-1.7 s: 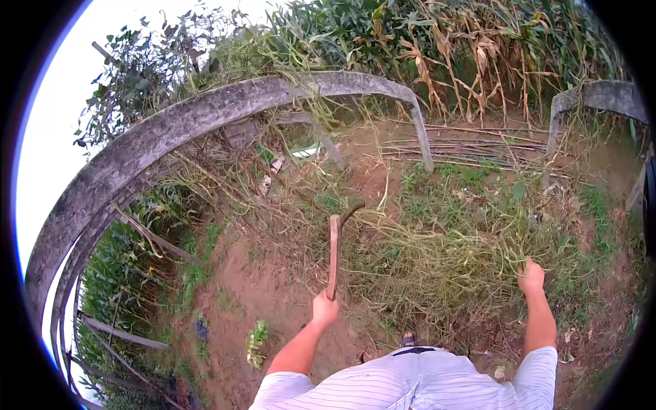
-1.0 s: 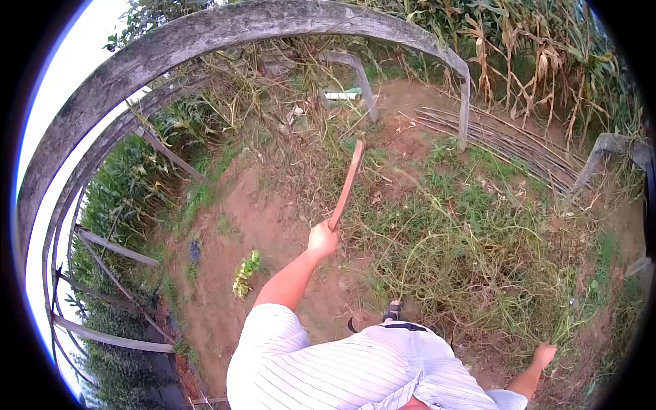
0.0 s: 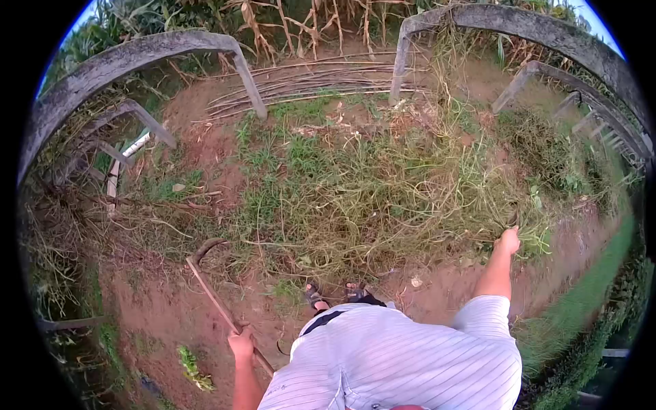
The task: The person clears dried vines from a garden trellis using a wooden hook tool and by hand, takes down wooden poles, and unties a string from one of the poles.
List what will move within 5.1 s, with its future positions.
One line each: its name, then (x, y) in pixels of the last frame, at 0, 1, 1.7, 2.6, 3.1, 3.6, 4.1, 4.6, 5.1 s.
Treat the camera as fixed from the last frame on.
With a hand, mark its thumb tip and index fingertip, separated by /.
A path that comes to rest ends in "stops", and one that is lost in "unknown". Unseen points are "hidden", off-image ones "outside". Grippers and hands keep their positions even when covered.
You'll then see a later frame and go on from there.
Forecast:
long wooden-handled hook sickle: (220, 305) (224, 328) (247, 360) (184, 329) (229, 375) (227, 325) (230, 263) (275, 210) (307, 271)
large tangle of dried vines: (410, 205) (400, 174) (321, 224) stops
short yellowish vine strand: hidden hidden hidden (188, 290) (268, 272) hidden hidden hidden hidden
left hand: (249, 327)/(246, 323) (242, 340)/(242, 347) (262, 374)/(263, 377) (203, 344)/(203, 343) (240, 390)/(241, 393) (245, 363)/(245, 363) (244, 280)/(245, 283) (249, 332)/(252, 331) (251, 383)/(254, 385)
right hand: (517, 224)/(511, 236) (550, 113)/(547, 122) (370, 214)/(379, 212) (191, 276)/(200, 281) (279, 234)/(290, 236) (424, 103)/(435, 106) (242, 310)/(245, 315) (282, 231)/(284, 242) (323, 302)/(330, 303)

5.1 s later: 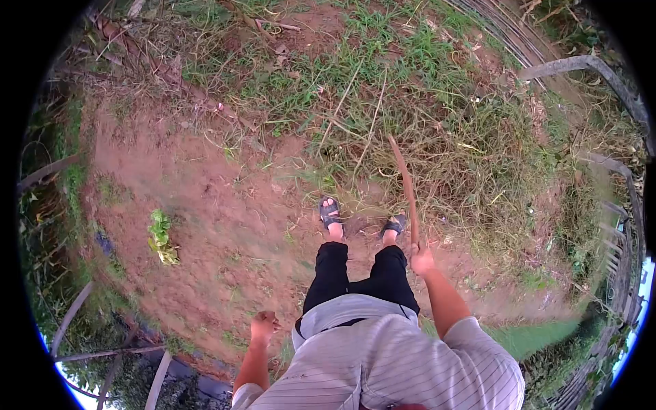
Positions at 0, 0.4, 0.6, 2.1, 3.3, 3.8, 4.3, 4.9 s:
long wooden-handled hook sickle: (409, 193) (413, 213) (435, 234) (557, 287) (577, 51) (542, 31) hidden (532, 116)
large tangle of dried vines: (466, 164) (466, 164) (472, 188) (501, 183) stops
small bunch of stringy dried vines: hidden hidden hidden (616, 183) (616, 183) (637, 129) (631, 199) (618, 228)
left hand: (271, 313)/(273, 315) (286, 320)/(287, 318) (304, 349)/(305, 348) (364, 345)/(364, 343) (582, 129)/(577, 127) (557, 110)/(554, 110) (621, 150)/(615, 144) (519, 134)/(506, 125)
right hand: (415, 241)/(416, 243) (420, 253)/(418, 257) (451, 276)/(454, 272) (538, 317)/(535, 318) unknown

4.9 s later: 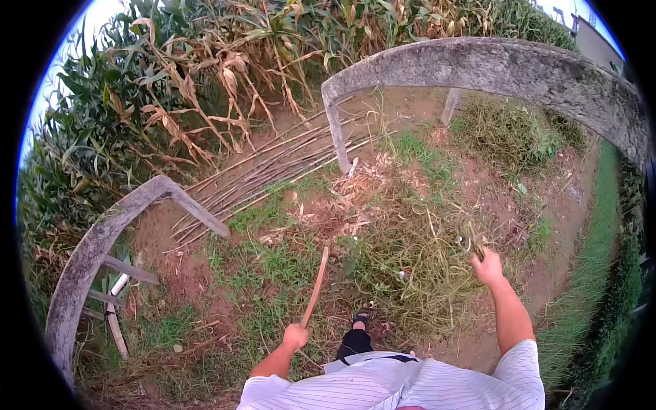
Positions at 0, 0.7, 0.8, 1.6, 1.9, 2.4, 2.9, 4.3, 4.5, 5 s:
long wooden-handled hook sickle: (317, 289) (283, 329) (287, 329) (459, 325) (436, 348) (365, 269) (389, 215) (425, 249) (411, 297) (320, 346)
large tangle of dried vines: (415, 266) (415, 266) (415, 266) (415, 266) (415, 266) (419, 241) (401, 221) (394, 243) stops
small bunch of stringy dried vines: (466, 238) (392, 227) (392, 227) hidden hidden hidden hidden hidden hidden hidden
left hand: (313, 327)/(306, 327) (296, 352)/(294, 358) (298, 353)/(295, 359) (412, 335)/(401, 339) (413, 346)/(407, 344) (328, 276)/(319, 271) (389, 243)/(382, 245) (405, 372)/(397, 365) outside outside
right hand: (473, 252)/(477, 249) (452, 216)/(466, 203) (430, 249)/(439, 242) outside outside (471, 383)/(468, 384) (468, 366)/(467, 367) (458, 318)/(459, 318) (450, 340)/(452, 343) (356, 366)/(361, 370)

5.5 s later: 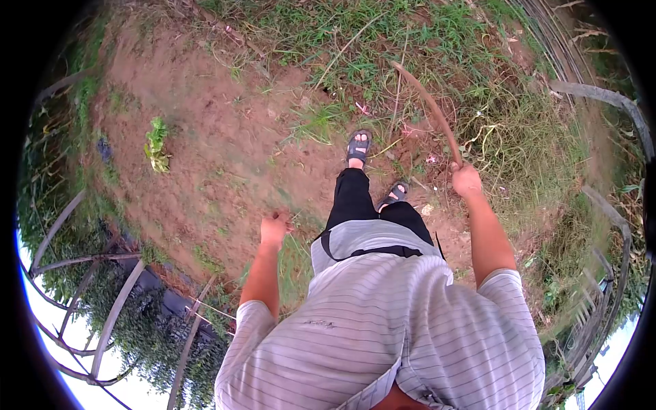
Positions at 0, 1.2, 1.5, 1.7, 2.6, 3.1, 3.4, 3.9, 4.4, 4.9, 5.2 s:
long wooden-handled hook sickle: (437, 113) (489, 203) (469, 218) (450, 237) (460, 167) (424, 45) (384, 28) (313, 31) (306, 56) (303, 56) (307, 52)
left hand: (287, 213)/(289, 213) (325, 279)/(324, 277) (308, 276)/(308, 274) (284, 266)/(285, 265) (226, 239)/(228, 236) (398, 109)/(395, 107) (424, 69)/(421, 69) (333, 53)/(335, 49) (329, 74)/(330, 75) (325, 75)/(325, 75) (329, 69)/(329, 70)
right hand: (454, 164)/(459, 168) (474, 256)/(473, 257) (459, 257)/(458, 262) (444, 265)/(443, 271) (434, 232)/(432, 238) (441, 131)/(436, 133) (424, 95)/(419, 90) (374, 62)/(373, 64) (339, 84)/(343, 85) (344, 81)/(340, 83) (353, 88)/(351, 97)

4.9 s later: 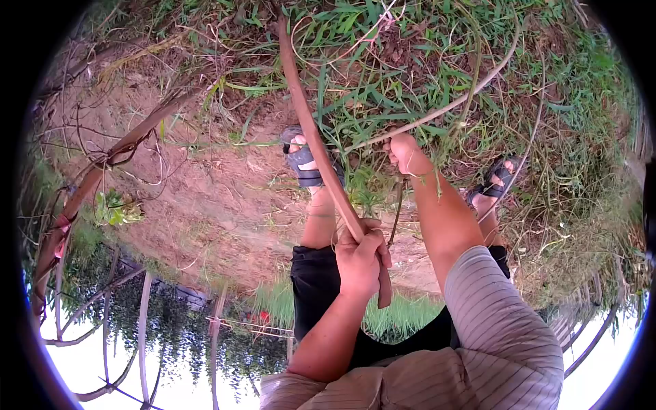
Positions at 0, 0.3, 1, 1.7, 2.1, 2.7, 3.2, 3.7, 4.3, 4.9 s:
long wooden-handled hook sickle: (308, 128) (320, 131) (351, 142) (337, 124) (337, 127) (364, 150) (358, 130) (345, 123) (340, 113) (340, 119)
bunch of long vine stems with roots: (401, 184) (420, 206) (576, 165) (515, 150) (508, 151) (507, 183) (577, 160) (519, 81) (517, 71) (561, 126)
left hand: (378, 231)/(378, 224) (392, 228)/(392, 220) (423, 221)/(419, 209) (413, 219)/(406, 208) (418, 228)/(412, 216) (425, 233)/(421, 221) (431, 233)/(426, 218) (420, 236)/(416, 221) (417, 232)/(414, 217) (412, 233)/(410, 218)
right hand: (392, 132)/(385, 139) (412, 165)/(406, 178) (607, 123)/(589, 129) (511, 127)/(521, 127) (511, 130)/(512, 132) (507, 150)/(508, 157) (583, 131)/(585, 141) (523, 48)/(528, 61) (516, 28)/(521, 45) (577, 86)/(571, 90)

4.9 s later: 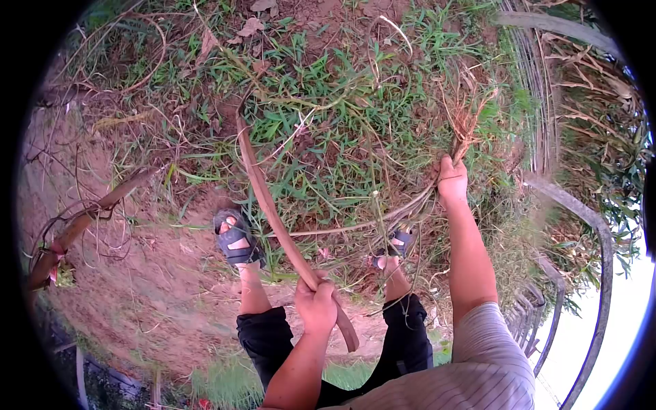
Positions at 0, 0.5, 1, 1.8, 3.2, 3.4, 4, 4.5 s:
long wooden-handled hook sickle: (269, 208) (267, 224) (271, 209) (366, 189) (225, 194) (229, 189) (239, 190) (251, 194)
bunch of long vine stems with roots: (436, 184) (445, 217) (467, 268) (528, 225) (405, 152) stops
branched green vine stem: (313, 105) (313, 105) (313, 105) (313, 105) (333, 112) (343, 122) (387, 254) (453, 208)
left hand: (327, 284)/(323, 274) (310, 279)/(308, 266) (306, 249)/(290, 244) (406, 259)/(403, 252) (313, 272)/(306, 263) (315, 270)/(308, 262) (315, 253)/(308, 244) (322, 256)/(314, 249)
right hand: (443, 152)/(438, 156) (471, 180)/(471, 183) (487, 246)/(481, 242) (557, 186)/(554, 187) (329, 107)/(335, 114) (326, 119)/(332, 122) (388, 255)/(390, 259) (457, 173)/(452, 178)

